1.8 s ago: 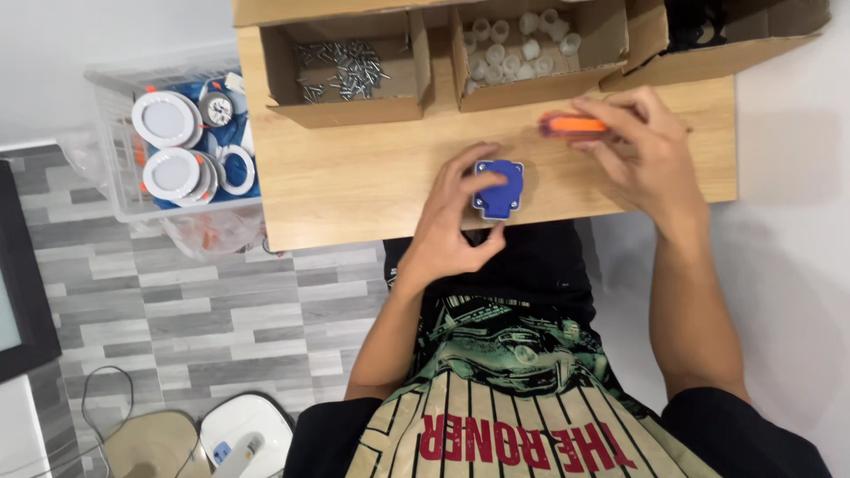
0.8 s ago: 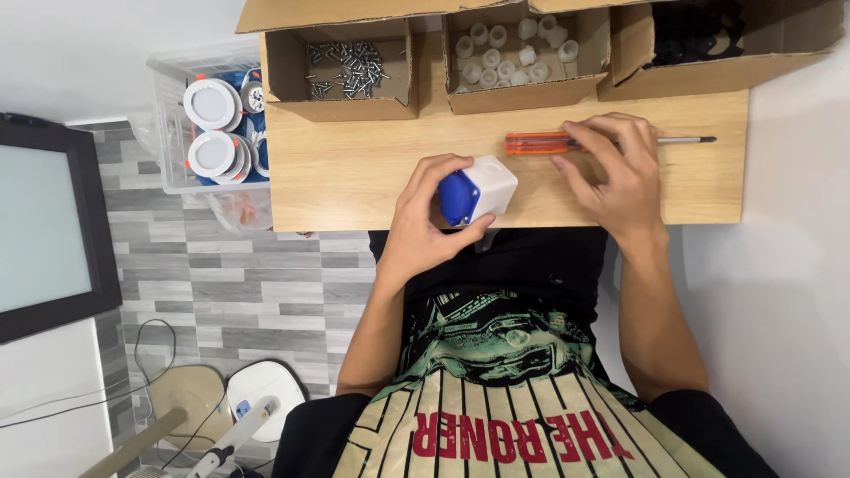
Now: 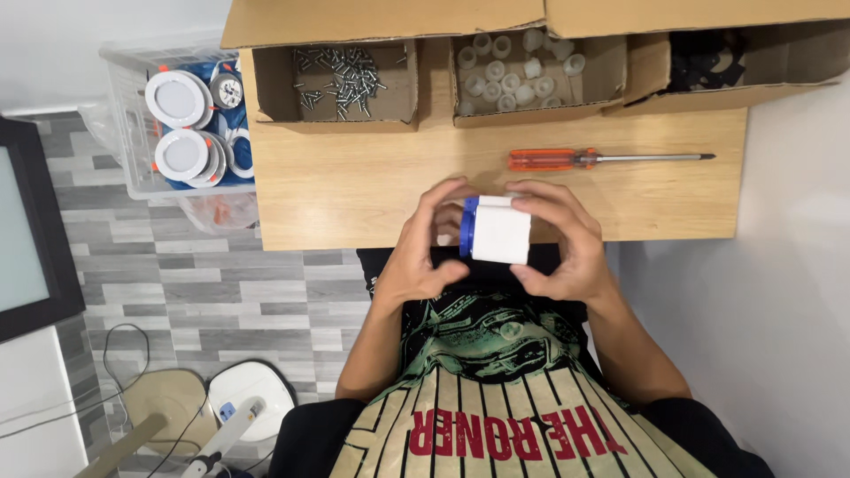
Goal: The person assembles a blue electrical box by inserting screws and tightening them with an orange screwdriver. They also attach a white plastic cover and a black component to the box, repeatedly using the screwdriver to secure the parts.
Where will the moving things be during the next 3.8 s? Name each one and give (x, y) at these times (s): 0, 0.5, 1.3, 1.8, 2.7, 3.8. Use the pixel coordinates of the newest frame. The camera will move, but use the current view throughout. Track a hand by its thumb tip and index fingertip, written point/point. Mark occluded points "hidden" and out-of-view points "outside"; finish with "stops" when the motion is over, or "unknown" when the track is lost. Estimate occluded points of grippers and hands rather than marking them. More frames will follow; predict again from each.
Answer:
assembled blue and white electrical box: (495, 230) (497, 212) (502, 220) (478, 223) (453, 226) (385, 229)
left hand: (469, 280)/(467, 185) (483, 242)/(481, 198) (501, 254)/(492, 204) (476, 261)/(457, 185) (442, 251)/(440, 195) (375, 236)/(376, 200)
right hand: (509, 269)/(517, 203) (536, 253)/(531, 172) (540, 263)/(543, 173) (506, 258)/(514, 206) (486, 240)/(488, 212) (413, 259)/(405, 274)

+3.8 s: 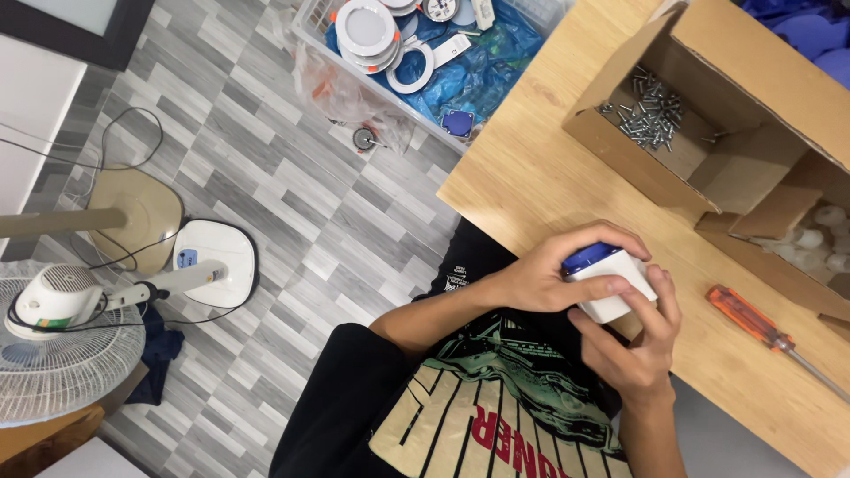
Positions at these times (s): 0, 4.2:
left hand: (625, 293)/(645, 261) (675, 359)/(713, 315)

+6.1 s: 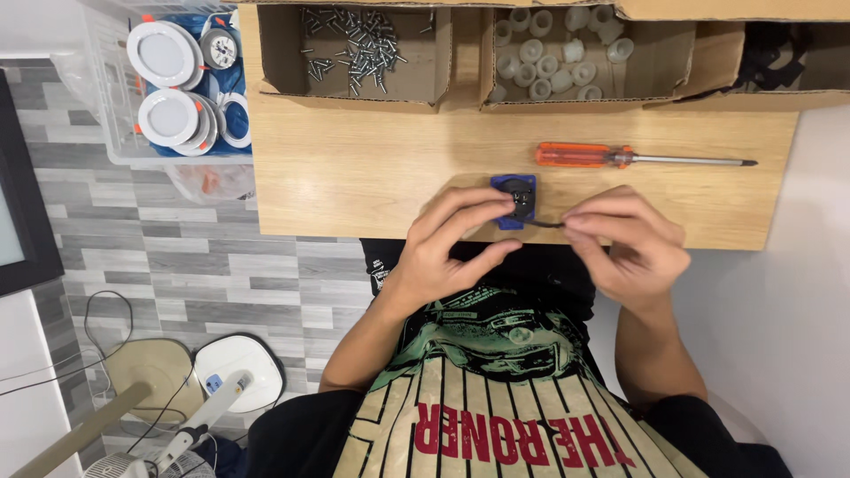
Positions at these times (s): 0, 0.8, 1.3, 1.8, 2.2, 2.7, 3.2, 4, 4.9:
black rubber gasket: (552, 223) (536, 196) (519, 197) (520, 197) (517, 196) (520, 194) (519, 197) (516, 200) (520, 211)
left hand: (523, 249)/(516, 212) (516, 221)/(527, 197) (511, 217)/(518, 211) (508, 211)/(515, 211) (507, 212)/(514, 211) (510, 215)/(515, 213) (510, 219)/(511, 218) (516, 240)/(505, 225) (527, 243)/(513, 202)
right hand: (561, 228)/(570, 229) (556, 200)/(553, 204) (538, 209)/(537, 210) (539, 208)/(536, 212) (535, 207)/(534, 209) (532, 204)/(531, 202) (530, 213)/(531, 214) (536, 219)/(533, 224) (546, 203)/(531, 191)

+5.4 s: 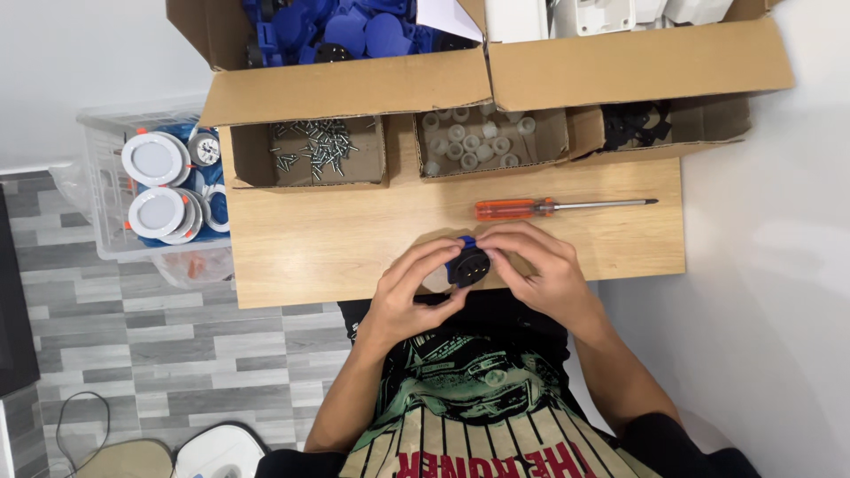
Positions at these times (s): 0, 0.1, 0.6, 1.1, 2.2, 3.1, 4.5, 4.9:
blue socket cover with black terminal insert: (469, 263) (469, 265) (459, 262) (441, 267) (400, 268) (424, 281) (457, 272) (456, 269)
black rubber gasket: (469, 266) (469, 268) (458, 264) (442, 269) (400, 268) (435, 280) hidden hidden
white plastic box housing: hidden hidden hidden hidden (606, 40) (460, 270) stops
left hand: (475, 286)/(467, 253) (475, 286)/(469, 255) (444, 272)/(450, 256) (444, 291)/(438, 239) (414, 302)/(395, 253) (436, 314)/(415, 269) (469, 306)/(467, 271) (471, 298)/(468, 271)
right hand: (488, 252)/(476, 249) (487, 255)/(476, 251) (483, 261)/(472, 255) (460, 262)/(445, 258) (594, 83)/(688, 1) (447, 296)/(454, 243) (454, 303)/(469, 246) (449, 301)/(457, 239)

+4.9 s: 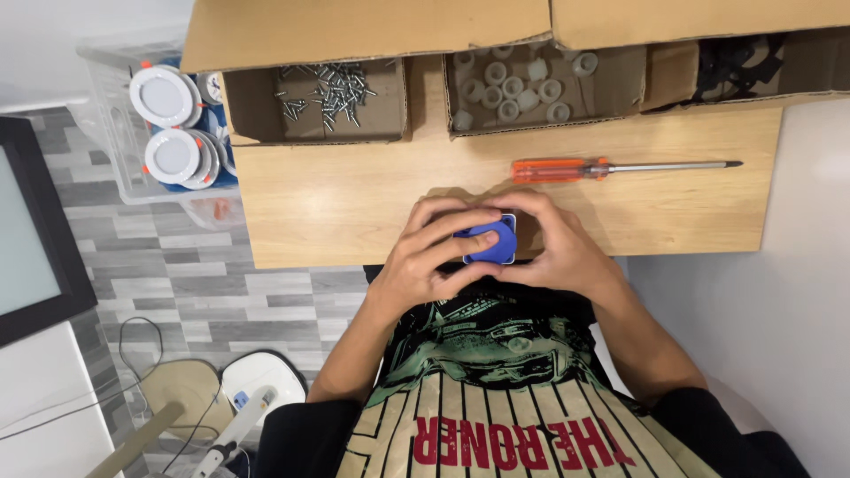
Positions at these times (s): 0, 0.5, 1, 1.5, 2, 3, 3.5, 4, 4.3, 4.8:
blue socket cover with black terminal insert: (490, 240) (493, 244) (487, 249) (477, 250) (468, 255) (462, 243) (469, 252) (473, 259) (466, 257) (474, 262)
white plastic box housing: (498, 238) (491, 245) (486, 250) (476, 251) (467, 252) (460, 243) (468, 251) (472, 256) (466, 254) (474, 259)
white plastic cable gland: hidden hidden hidden (520, 91) (558, 216) (508, 240) (515, 240) (518, 249) stops
left hand: (505, 274)/(503, 244) (510, 289)/(504, 250) (515, 289)/(497, 249) (497, 284)/(489, 251) (489, 296)/(477, 258) (499, 270)/(456, 237) (504, 275)/(464, 248) (505, 286)/(469, 255) (503, 289)/(462, 251) (509, 287)/(472, 258)
right hand: (479, 274)/(493, 204) (485, 120)/(494, 110) (522, 88)/(511, 88) (526, 115)/(506, 89) (546, 235)/(561, 217) (510, 251)/(515, 239) (512, 249)/(520, 233) (515, 280)/(526, 234) (519, 255)/(514, 245) (514, 271)/(523, 246)

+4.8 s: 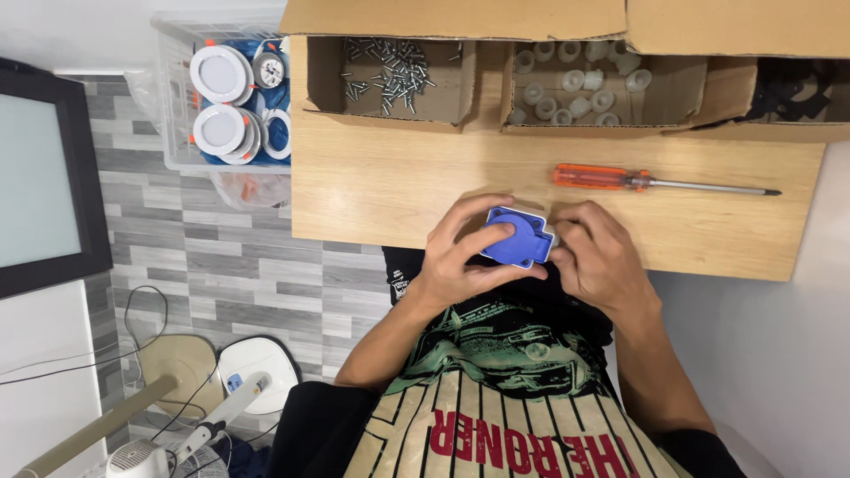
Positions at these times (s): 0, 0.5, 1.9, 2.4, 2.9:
orange-handled screwdriver: (657, 182) (657, 182) (643, 182) (657, 175) (672, 167)
blue socket cover with black terminal insert: (517, 239) (505, 238) (509, 220) (511, 215) (515, 213)
white plastic box housing: (517, 236) (505, 235) (506, 218) (506, 212) (506, 208)
left hand: (546, 269)/(517, 232) (535, 272)/(505, 231) (539, 262)/(506, 217) (538, 257)/(507, 211) (540, 252)/(512, 208)
right hand: (549, 258)/(558, 239) (549, 262)/(564, 242) (598, 191)/(610, 173) unknown

